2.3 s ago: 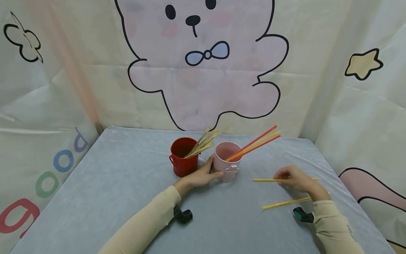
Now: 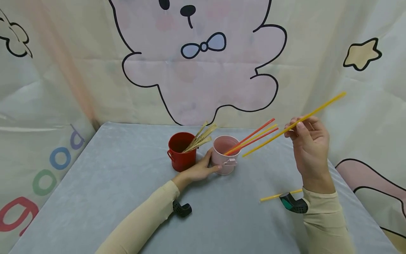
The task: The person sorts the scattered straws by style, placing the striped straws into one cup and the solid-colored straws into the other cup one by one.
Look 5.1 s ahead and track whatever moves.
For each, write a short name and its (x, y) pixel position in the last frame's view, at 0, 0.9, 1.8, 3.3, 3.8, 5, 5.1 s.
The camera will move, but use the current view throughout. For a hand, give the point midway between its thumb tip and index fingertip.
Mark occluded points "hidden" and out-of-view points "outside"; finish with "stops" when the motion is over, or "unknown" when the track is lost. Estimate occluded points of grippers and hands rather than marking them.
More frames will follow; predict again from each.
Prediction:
yellow straw: (294, 125) (262, 136) (251, 140) stops
yellow straw: (292, 193) (292, 193) (292, 193) (292, 193) (292, 193) (287, 171) (284, 167)
right hand: (301, 123) (267, 137) (256, 141) (280, 171) (280, 193) (276, 172) (275, 166)

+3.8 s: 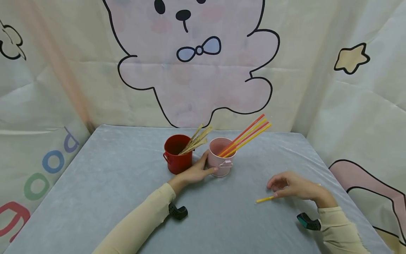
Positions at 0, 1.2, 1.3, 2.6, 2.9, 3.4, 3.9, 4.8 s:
yellow straw: (289, 193) (280, 172) (278, 168) (269, 148) (277, 140) (275, 133) (267, 136) (256, 140)
right hand: (274, 193) (270, 173) (269, 167) (281, 134) (296, 128) (304, 123) (291, 126) (269, 135)

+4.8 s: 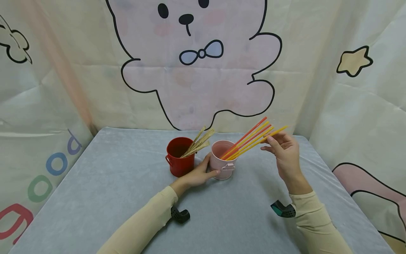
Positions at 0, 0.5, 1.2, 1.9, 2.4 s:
yellow straw: (258, 143) (251, 145) stops
right hand: (271, 137) (262, 141) stops

